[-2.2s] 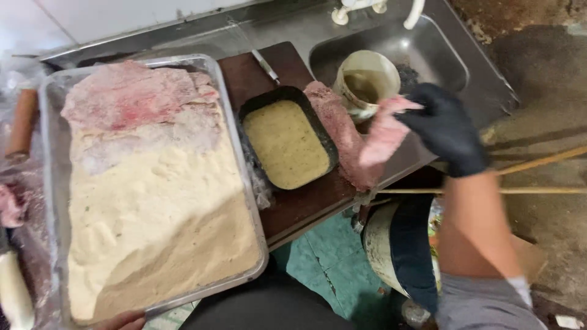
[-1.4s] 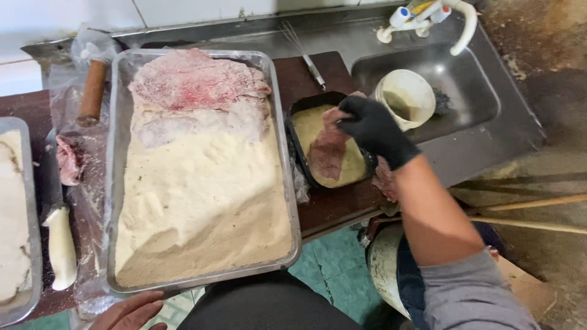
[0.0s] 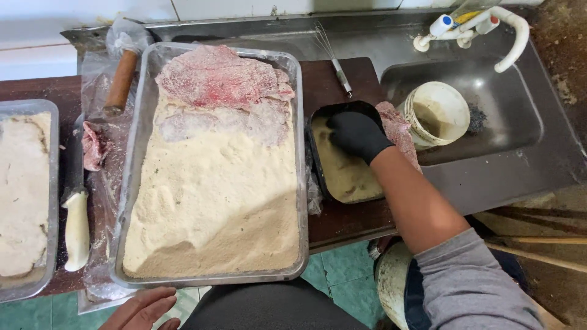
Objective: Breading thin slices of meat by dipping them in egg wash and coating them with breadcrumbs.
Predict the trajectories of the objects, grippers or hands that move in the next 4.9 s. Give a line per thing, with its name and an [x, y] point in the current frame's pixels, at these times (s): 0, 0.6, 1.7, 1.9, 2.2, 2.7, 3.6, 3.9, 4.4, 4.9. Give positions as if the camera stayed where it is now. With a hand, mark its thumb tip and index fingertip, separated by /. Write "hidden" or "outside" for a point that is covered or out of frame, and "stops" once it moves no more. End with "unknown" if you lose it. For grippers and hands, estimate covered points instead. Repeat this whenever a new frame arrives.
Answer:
thin meat slice: [347, 165] [342, 151] [392, 136] [394, 142] [393, 152] [378, 136] [393, 147] [375, 78] [388, 158] [279, 149]
left hand: [175, 318]/[174, 299] [177, 322]/[173, 302] [169, 317]/[165, 296] [165, 316]/[163, 295] [162, 315]/[161, 294] [182, 321]/[178, 299] [185, 324]/[183, 300] outside/[172, 310] outside/[173, 309] outside/[138, 317]
right hand: [335, 138]/[332, 129] [337, 132]/[338, 120] [436, 126]/[444, 105] [436, 128]/[444, 106] [432, 153]/[439, 131] [417, 105]/[421, 84] [433, 114]/[441, 98] [408, 71]/[416, 61] [428, 133]/[435, 119] [292, 160]/[288, 157]

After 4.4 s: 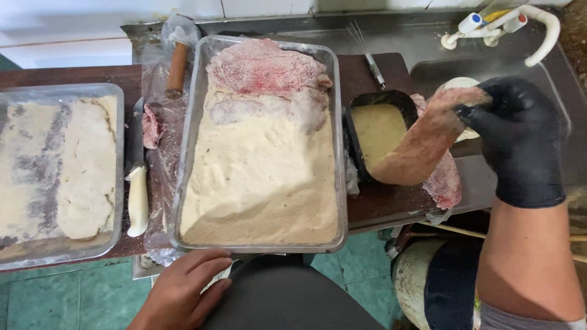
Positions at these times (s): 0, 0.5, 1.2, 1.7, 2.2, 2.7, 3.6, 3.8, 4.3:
thin meat slice: [427, 139] [333, 121] [267, 179] [272, 169] stops
left hand: [225, 285]/[226, 264] [199, 287]/[200, 265] [198, 240]/[197, 219] [235, 182]/[229, 183] [273, 226]/[271, 221] [325, 202]/[320, 199] [340, 135]/[323, 145] [336, 142]/[320, 151] [271, 146]/[263, 141]
right hand: [469, 114]/[477, 100] [344, 131]/[343, 126] [301, 151]/[289, 141] [303, 135]/[292, 137] [366, 155]/[360, 138] [413, 177]/[436, 158] [405, 186]/[438, 174] [406, 186]/[440, 173] [407, 191]/[437, 176]

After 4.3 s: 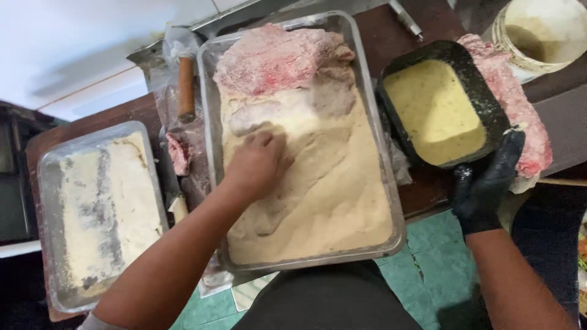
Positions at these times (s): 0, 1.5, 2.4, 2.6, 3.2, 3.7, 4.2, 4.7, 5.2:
thin meat slice: [293, 179] [293, 179] [293, 179] [293, 179] [294, 171] [294, 164] [283, 166] [308, 181] [308, 181]
left hand: [295, 153]/[286, 148] [304, 165]/[294, 179] [305, 235]/[298, 223] [316, 217]/[310, 171] [341, 160]/[333, 127] [295, 166]/[290, 149] [251, 168]/[245, 156] [264, 171]/[242, 162] [318, 144]/[288, 109]
right hand: [472, 163]/[513, 136] [489, 151]/[497, 134] [460, 165]/[508, 139] [460, 165]/[507, 138] [456, 165]/[505, 140] [459, 161]/[506, 133] [453, 154]/[503, 129] [445, 161]/[492, 127] [446, 155]/[495, 126]

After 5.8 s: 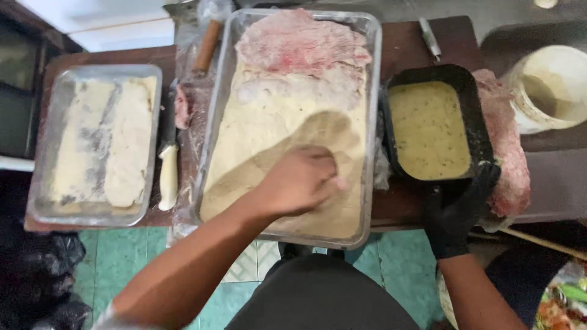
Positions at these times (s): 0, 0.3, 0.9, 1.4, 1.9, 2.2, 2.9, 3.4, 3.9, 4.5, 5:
thin meat slice: [289, 169] [289, 169] [289, 169] [289, 169] [289, 169] [287, 158] [267, 168] [288, 186] [292, 188] [285, 180] [245, 161]
left hand: [343, 191]/[327, 184] [348, 173]/[327, 189] [346, 176]/[334, 189] [330, 154]/[319, 169] [299, 214]/[307, 196] [296, 196]/[299, 189] [247, 188]/[241, 185] [308, 105]/[308, 117] [330, 154]/[322, 108] [321, 140]/[312, 91] [218, 183]/[227, 144]
right hand: [432, 182]/[484, 165] [430, 183]/[483, 165] [432, 186]/[482, 169] [429, 191]/[483, 174] [438, 194]/[501, 178] [444, 216]/[461, 193] [319, 217]/[311, 204] [324, 235]/[315, 218] [324, 227]/[311, 210] [316, 217]/[307, 201] [268, 157]/[255, 141]

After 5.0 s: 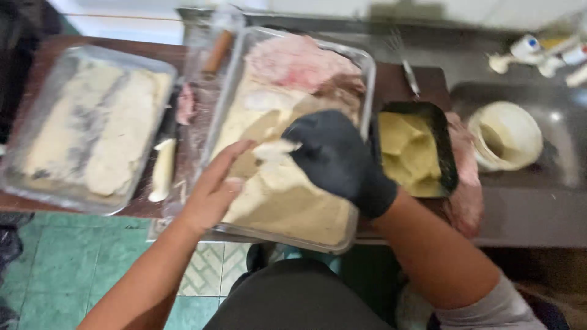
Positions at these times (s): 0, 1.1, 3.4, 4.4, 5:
thin meat slice: [275, 156] [61, 119] hidden hidden [191, 94]
thin meat slice: [465, 174] hidden [543, 194] [411, 155] [408, 174]
left hand: [237, 176]/[248, 143] [76, 154]/[77, 145] unknown
right hand: [292, 157]/[285, 141] [108, 76]/[117, 62] [532, 173]/[547, 167] [419, 135]/[417, 124] [406, 145]/[403, 141]

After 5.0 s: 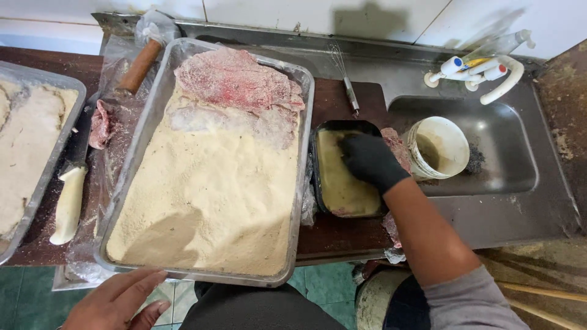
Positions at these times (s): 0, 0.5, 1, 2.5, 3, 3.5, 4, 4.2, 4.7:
thin meat slice: [347, 183] [346, 183] [351, 165] [402, 167] [401, 214] [397, 187] [414, 171] [392, 191] [362, 125]
left hand: [164, 306]/[158, 278] [166, 307]/[159, 275] [233, 273]/[233, 245] [199, 257]/[203, 231] [171, 272]/[178, 245] [170, 275]/[176, 247] [173, 274]/[180, 248] [168, 278]/[173, 251] [139, 287]/[143, 259]
right hand: [346, 153]/[343, 148] [341, 151]/[332, 133] [370, 152]/[369, 140] [452, 159]/[472, 149] [438, 203]/[445, 193] [432, 194]/[443, 183] [455, 178]/[474, 171] [431, 186]/[446, 176] [401, 119]/[413, 108]

